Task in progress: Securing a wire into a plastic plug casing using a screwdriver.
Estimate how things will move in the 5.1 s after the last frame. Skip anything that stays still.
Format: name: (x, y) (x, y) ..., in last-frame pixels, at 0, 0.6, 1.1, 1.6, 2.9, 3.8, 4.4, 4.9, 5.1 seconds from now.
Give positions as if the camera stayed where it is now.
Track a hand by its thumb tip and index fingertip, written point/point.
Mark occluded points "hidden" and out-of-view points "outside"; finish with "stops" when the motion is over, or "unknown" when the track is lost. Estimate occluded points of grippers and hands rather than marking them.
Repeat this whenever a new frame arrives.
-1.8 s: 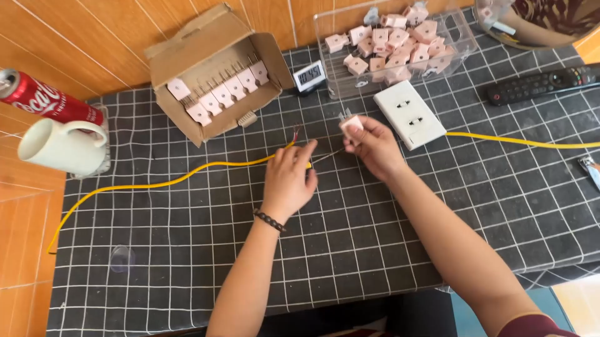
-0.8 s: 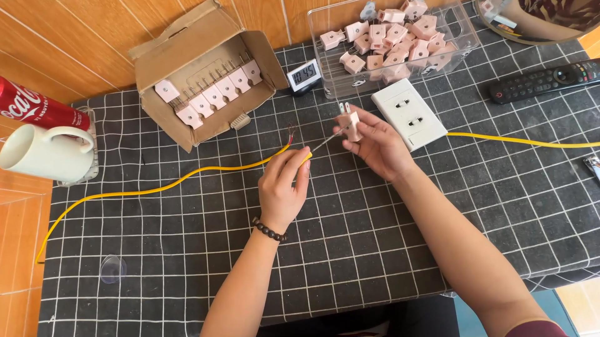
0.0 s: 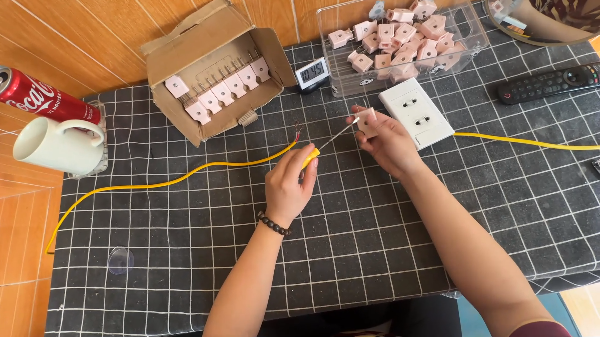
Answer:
yellow-handled screwdriver: (318, 151) (321, 153) (326, 153) (327, 154) (344, 174) (335, 159) (322, 163) (323, 160) (327, 158)
pink plug casing half: (367, 121) (362, 126) (366, 127) (375, 127) (375, 136) (380, 126) (365, 135) (367, 132) (372, 129)
left hand: (317, 160)/(314, 145) (317, 160)/(319, 149) (318, 165)/(327, 151) (324, 164)/(322, 146) (337, 175)/(350, 185) (329, 170)/(325, 146) (301, 153)/(310, 149) (312, 156)/(319, 158) (320, 161)/(325, 151)
right hand: (369, 112)/(354, 107) (371, 115)/(349, 107) (365, 123)/(356, 111) (386, 113)/(362, 113) (383, 115)/(368, 143) (396, 120)/(372, 128) (378, 129)/(359, 135) (382, 125)/(361, 131) (389, 122)/(365, 129)

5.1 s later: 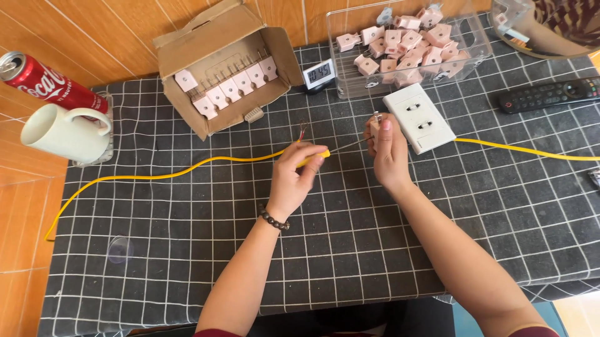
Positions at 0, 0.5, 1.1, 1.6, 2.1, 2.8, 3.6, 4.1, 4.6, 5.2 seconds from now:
yellow-handled screwdriver: (329, 153) (326, 156) (332, 153) (324, 156) (329, 153) (325, 152) (325, 152) (325, 150) (313, 146) (321, 152)
pink plug casing half: (374, 127) (371, 128) (376, 127) (372, 131) (376, 129) (372, 128) (371, 128) (370, 126) (361, 128) (358, 127)
left hand: (322, 156)/(328, 147) (309, 152)/(319, 153) (327, 156)/(329, 146) (307, 149)/(317, 154) (328, 158)/(327, 147) (310, 148)/(318, 149) (309, 148)/(319, 147) (323, 152)/(321, 141) (308, 144)/(310, 143) (321, 154)/(317, 148)
right hand: (391, 121)/(368, 127) (385, 123)/(364, 129) (392, 120)/(370, 125) (377, 129)/(362, 129) (376, 134)/(364, 125) (373, 131)/(361, 125) (371, 128)/(359, 125) (371, 126)/(359, 127) (364, 121)/(360, 115) (362, 120)/(356, 114)

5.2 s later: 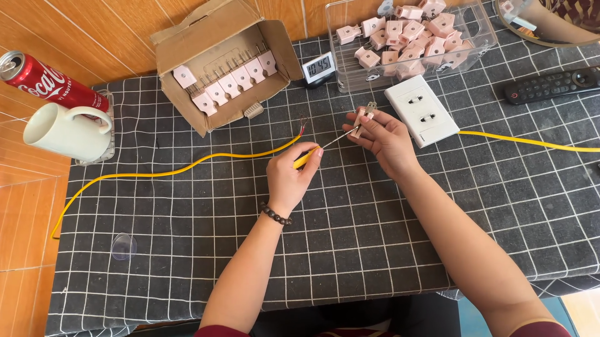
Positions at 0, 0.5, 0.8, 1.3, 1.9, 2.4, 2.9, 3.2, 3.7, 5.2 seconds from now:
pink plug casing half: (358, 123) (359, 122) (354, 129) (356, 125) (353, 129) (356, 127) (363, 128) (357, 133) (357, 132) (325, 162)
pink plug casing half: (369, 112) (379, 123) (368, 138) (374, 128) (370, 130) (375, 130) (376, 128) (368, 135) (381, 127) hidden
left hand: (321, 151)/(317, 144) (317, 150)/(313, 143) (327, 158)/(322, 148) (328, 157)/(323, 149) (328, 159)/(323, 150) (329, 159)/(324, 150) (322, 152)/(317, 146) (318, 152)/(313, 145) stops
right hand: (363, 116)/(357, 109) (358, 127)/(360, 113) (355, 137)/(354, 120) (358, 133)/(364, 107) (358, 124)/(355, 123) (356, 127)/(358, 124) (358, 125)/(366, 116) (365, 130)/(358, 121) (361, 122)/(356, 116) (329, 172)/(324, 155)

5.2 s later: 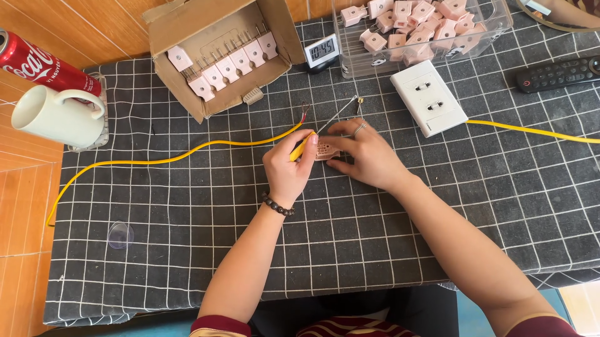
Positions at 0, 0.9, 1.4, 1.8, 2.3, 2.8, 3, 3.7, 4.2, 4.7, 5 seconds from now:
yellow-handled screwdriver: (316, 134) (318, 134) (316, 134) (318, 135) (350, 147) (306, 126) (317, 129) (316, 131) (319, 136) (317, 132) (314, 135)
pink plug casing half: (326, 150) (322, 151) (258, 133) stops
metal plug prong: hidden (359, 122) (356, 124) (360, 150) (381, 114) (376, 99) (369, 105) (368, 109) (368, 111) stops
left hand: (316, 138)/(311, 130) (317, 139)/(312, 131) (317, 139)/(312, 131) (320, 141)/(316, 133) (344, 154)/(354, 150) (309, 129)/(307, 121) (314, 137)/(315, 121) (307, 135)/(316, 128) (312, 133)/(314, 126) (309, 135)/(314, 127) (308, 137)/(309, 122)
right hand: (329, 161)/(324, 144) (328, 167)/(326, 131) (363, 131)/(363, 127) (353, 159)/(349, 155) (371, 117)/(363, 107) (379, 99)/(374, 93) (369, 106)/(365, 101) (373, 108)/(367, 106) (367, 109)/(367, 105) (369, 110)/(368, 107) (363, 116)/(363, 112)

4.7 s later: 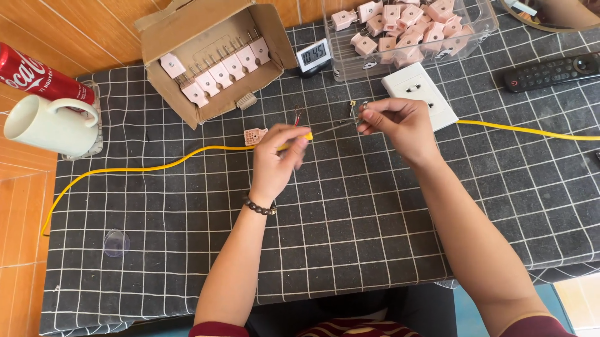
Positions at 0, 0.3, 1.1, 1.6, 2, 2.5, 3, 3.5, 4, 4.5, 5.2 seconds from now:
yellow-handled screwdriver: (312, 135) (310, 135) (299, 137) (289, 151) (292, 155) (291, 153) (292, 128) (298, 129) stops
metal plug prong: (362, 112) (360, 116) (353, 117) (346, 146) stops
left hand: (304, 137)/(309, 130) (303, 140)/(304, 125) (283, 131)/(294, 140) (276, 141)/(294, 148) (284, 145)/(298, 153) (280, 140)/(294, 147) (301, 142)/(300, 129) (304, 143)/(306, 133) (304, 144)/(309, 137) (304, 140)/(306, 123) (306, 144)/(302, 123)
right hand: (363, 111)/(362, 109) (358, 117)/(357, 113) (353, 118)/(351, 115) (350, 150)/(349, 145) (372, 116)/(355, 104) (364, 116)/(360, 112) (367, 113)/(362, 109) (367, 114)/(362, 110) (365, 115)/(361, 111) (361, 115)/(360, 110) (359, 117)/(356, 113)

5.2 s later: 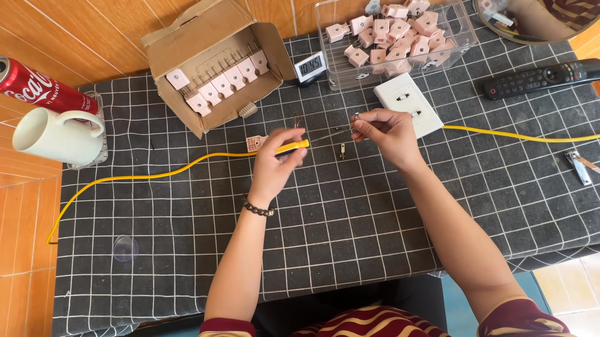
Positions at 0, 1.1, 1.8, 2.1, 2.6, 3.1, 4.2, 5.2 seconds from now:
metal plug prong: (354, 122) (362, 113) (356, 118) (345, 129) (338, 139) (337, 144) (337, 155) (336, 156)
yellow cable with stripped end: (173, 172) (173, 172) (181, 184) (194, 182) (195, 175) (192, 172) (195, 172) (197, 194)
left hand: (307, 149)/(303, 130) (313, 157)/(305, 149) (304, 148)/(311, 131) (316, 159)/(333, 146) (317, 160)/(339, 156) (315, 160)/(335, 157) (316, 164)/(334, 163) (313, 160)/(312, 149)
right hand: (355, 123)/(352, 120) (361, 113)/(360, 108) (359, 117)/(353, 113) (350, 128)/(345, 124) (341, 138)/(339, 133) (340, 141)/(337, 139) (339, 153)/(336, 151) (336, 153)/(334, 150)

